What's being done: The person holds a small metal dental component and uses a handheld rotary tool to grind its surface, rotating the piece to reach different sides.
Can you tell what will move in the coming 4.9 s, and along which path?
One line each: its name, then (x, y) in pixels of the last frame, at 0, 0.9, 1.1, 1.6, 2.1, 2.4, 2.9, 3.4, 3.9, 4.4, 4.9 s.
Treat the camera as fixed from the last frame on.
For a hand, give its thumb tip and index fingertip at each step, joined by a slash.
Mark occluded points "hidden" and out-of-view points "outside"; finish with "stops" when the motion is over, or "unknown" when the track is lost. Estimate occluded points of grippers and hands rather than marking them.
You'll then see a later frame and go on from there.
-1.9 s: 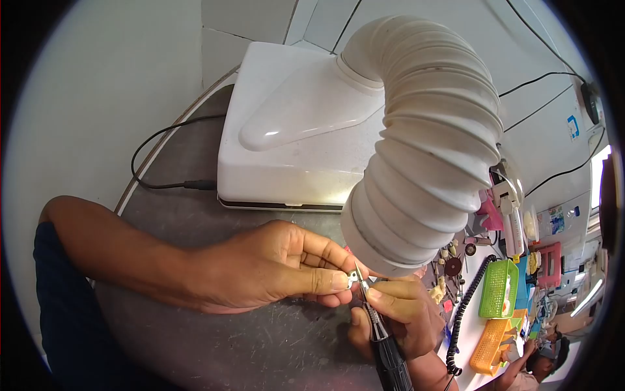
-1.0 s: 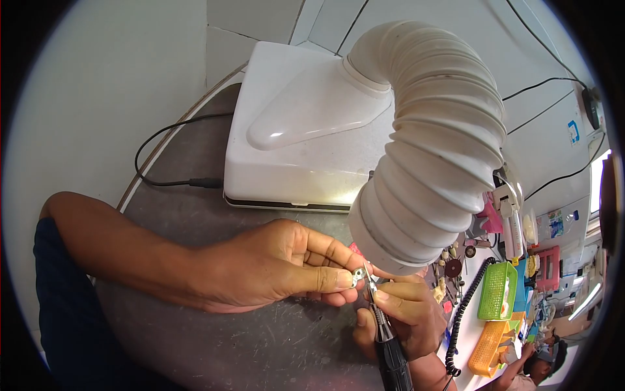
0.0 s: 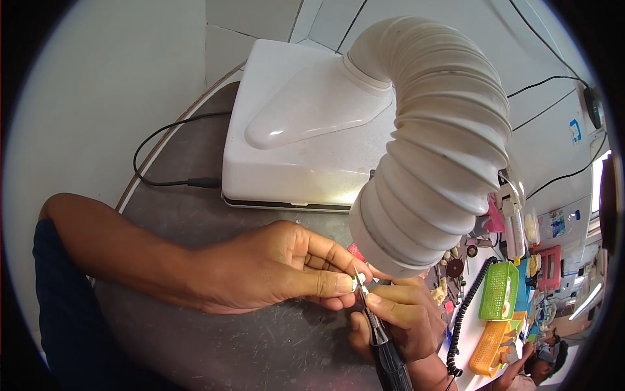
black handheld rotary tool: (385, 349) (386, 348) (386, 348) (387, 348) (386, 349) (388, 348) (387, 350) (388, 347) (393, 347) stops
left hand: (355, 285)/(367, 278) (356, 285)/(366, 277) (357, 286)/(367, 279) (357, 284)/(369, 279) (356, 284)/(368, 279) (356, 286)/(368, 278) (356, 283)/(367, 278) (358, 281)/(369, 279) (358, 279)/(367, 278) (353, 283)/(359, 274) (351, 285)/(354, 282)
right hand: (348, 311)/(371, 291) (350, 313)/(373, 292) (349, 312)/(373, 293) (350, 315)/(373, 293) (347, 316)/(370, 297) (349, 311)/(374, 294) (347, 315)/(370, 296) (352, 313)/(376, 294) (360, 311)/(383, 294) (367, 311)/(394, 294) (356, 310)/(383, 293)

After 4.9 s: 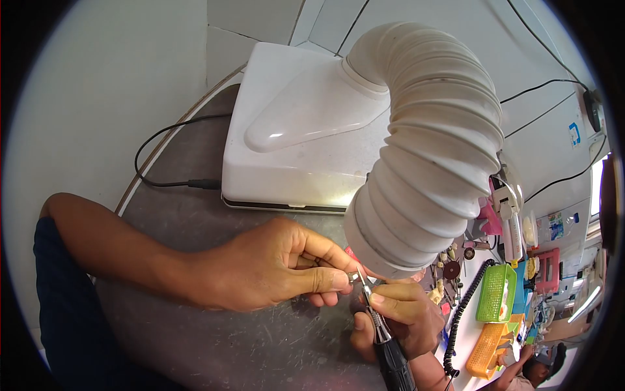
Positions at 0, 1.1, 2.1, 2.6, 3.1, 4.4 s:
left hand: (344, 285)/(348, 282) (350, 278)/(352, 282) (353, 275)/(357, 274) unknown

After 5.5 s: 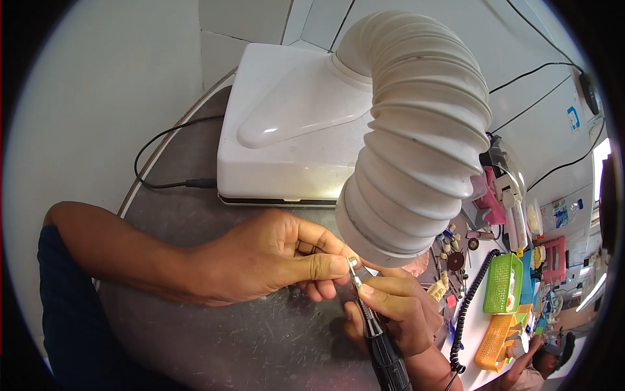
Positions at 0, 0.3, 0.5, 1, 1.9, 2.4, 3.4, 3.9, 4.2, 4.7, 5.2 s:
left hand: (342, 272)/(349, 266) (343, 273)/(350, 264) (343, 270)/(349, 264) (343, 274)/(348, 261) (341, 271)/(347, 260) (346, 258)/(348, 272) (346, 257)/(349, 268) unknown

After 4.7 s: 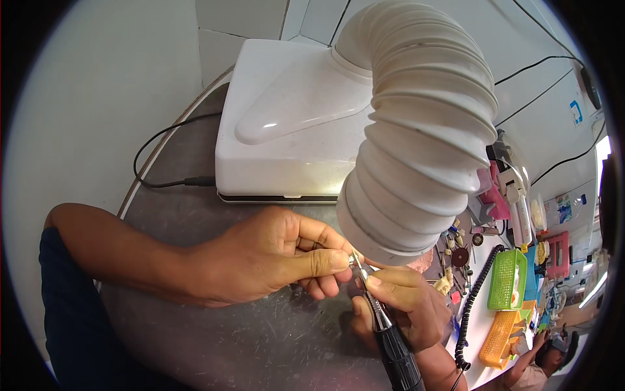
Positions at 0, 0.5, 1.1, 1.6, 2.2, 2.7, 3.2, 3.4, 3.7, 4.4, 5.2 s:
left hand: (350, 256)/(353, 267) (343, 268)/(349, 257) (343, 270)/(350, 257) (342, 267)/(349, 257) (343, 266)/(348, 257) (343, 263)/(349, 258) (347, 253)/(353, 267) unknown

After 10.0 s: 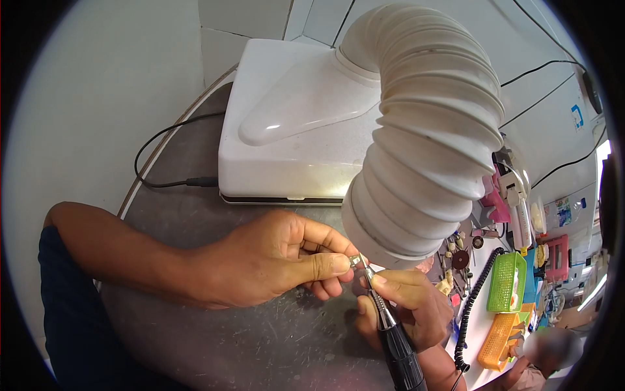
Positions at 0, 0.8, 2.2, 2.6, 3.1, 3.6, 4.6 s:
small metal dental component: (354, 261) (355, 267) (354, 269) (353, 263) (351, 270) (349, 274) hidden
black handheld rotary tool: (393, 333) (399, 339) (393, 341) (401, 339) (399, 343) (390, 344) (386, 345)
left hand: (347, 269)/(354, 264) (347, 274)/(355, 269) (349, 270)/(355, 265) (354, 263)/(355, 260) (345, 285)/(360, 254) (340, 290)/(358, 254) unknown
right hand: (358, 299)/(380, 279) (366, 304)/(389, 284) (358, 308)/(379, 288) (367, 307)/(393, 285) (357, 309)/(385, 287) (351, 313)/(377, 291) (351, 314)/(371, 296)

